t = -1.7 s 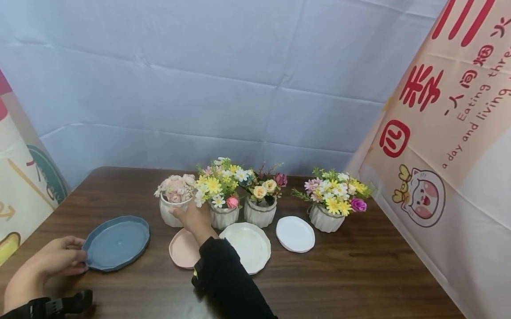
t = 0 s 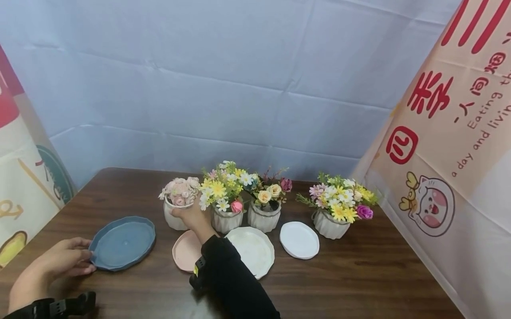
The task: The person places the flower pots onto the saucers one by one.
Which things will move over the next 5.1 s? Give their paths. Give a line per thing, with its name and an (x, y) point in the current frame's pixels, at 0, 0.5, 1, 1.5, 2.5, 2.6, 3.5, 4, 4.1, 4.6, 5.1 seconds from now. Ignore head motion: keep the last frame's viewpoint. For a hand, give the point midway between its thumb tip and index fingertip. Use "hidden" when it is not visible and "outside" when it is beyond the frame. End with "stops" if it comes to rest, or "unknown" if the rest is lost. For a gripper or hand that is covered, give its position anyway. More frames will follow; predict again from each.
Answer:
white pot of pale pink flowers: (180, 204) (176, 201) (171, 203) (165, 208) (128, 220) (123, 221) (120, 229) stops
right hand: (194, 200) (191, 197) (187, 198) (179, 201) (145, 214) (141, 215) (138, 223) stops

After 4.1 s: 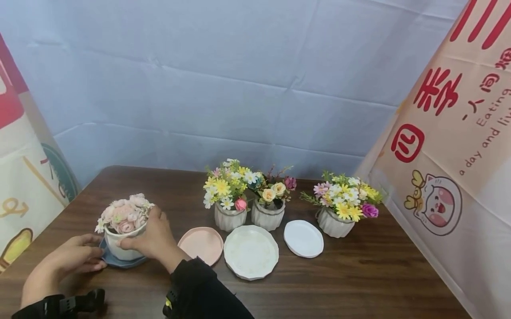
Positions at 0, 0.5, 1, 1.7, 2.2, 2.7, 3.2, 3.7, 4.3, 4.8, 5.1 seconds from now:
left hand: (109, 245) (109, 246) (110, 243) (108, 241) (109, 229) (112, 229) (116, 233) (135, 235) (158, 235) (170, 235) (182, 238)
right hand: (144, 222) (144, 223) (144, 222) (145, 219) (148, 221) (155, 227) (183, 232) (200, 228) (220, 226) (238, 220) (242, 219)

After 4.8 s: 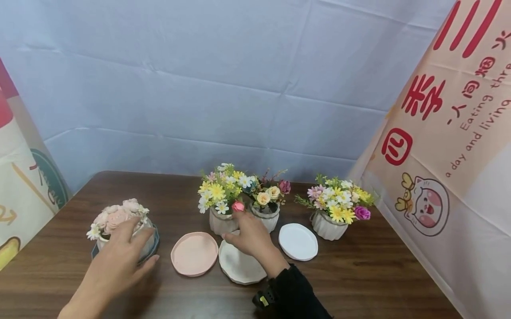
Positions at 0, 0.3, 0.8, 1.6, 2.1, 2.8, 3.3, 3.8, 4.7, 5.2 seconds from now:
pink saucer: (194, 253) (194, 253) (194, 253) (195, 254) (195, 255) (193, 254) (190, 240) stops
white pot of yellow and white daisies: (223, 199) (223, 199) (223, 199) (223, 200) (223, 200) (223, 199) (223, 199) (223, 199) (222, 199) (218, 190)
left hand: (165, 240) (177, 243) (190, 251) (184, 246) (182, 251) (181, 247) (177, 236) stops
right hand: (233, 224) (237, 223) (241, 218) (238, 209) (236, 209) (238, 210) (238, 209) (236, 206) (236, 203) (233, 196)

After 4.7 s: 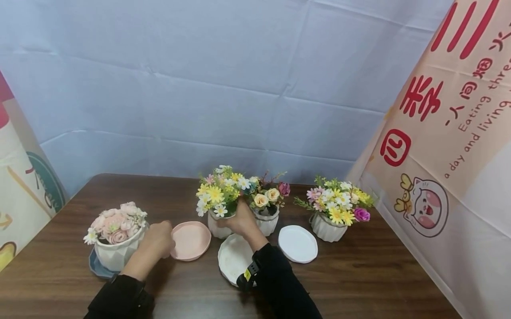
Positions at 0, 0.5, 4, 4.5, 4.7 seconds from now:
white pot of yellow and white daisies: (221, 201) (217, 193) (186, 203) stops
left hand: (175, 240) (174, 241) (180, 231) unknown
right hand: (235, 205) (233, 198) (200, 211) (199, 212) (197, 217)

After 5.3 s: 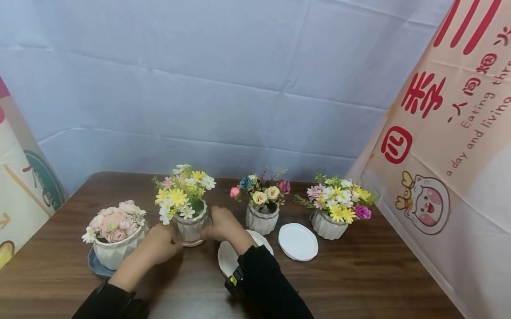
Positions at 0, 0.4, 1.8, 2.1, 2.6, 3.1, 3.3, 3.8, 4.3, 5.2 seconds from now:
left hand: (182, 242) (183, 251) (206, 259) (215, 258) (221, 258) (229, 253) (232, 251) (232, 243) (228, 245) (228, 247)
right hand: (211, 223) (219, 228) (241, 240) (247, 241) (261, 237) (271, 237) (276, 233) (281, 218) (273, 210) (270, 210)

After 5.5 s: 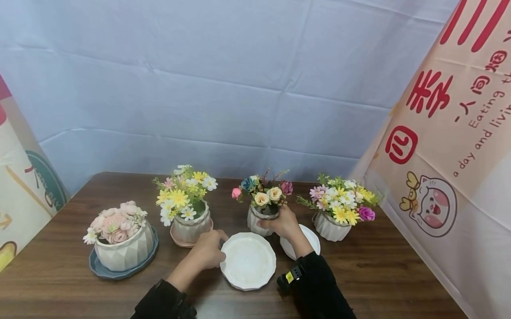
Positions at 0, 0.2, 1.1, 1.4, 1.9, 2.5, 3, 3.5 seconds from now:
white pot of multicolored roses: (263, 206) (264, 205) (264, 205) (264, 206) (265, 204) (263, 203) (259, 215) (257, 227)
right hand: (272, 212) (272, 212) (271, 209) (271, 209) (272, 209) (269, 206) (263, 218) (259, 229)

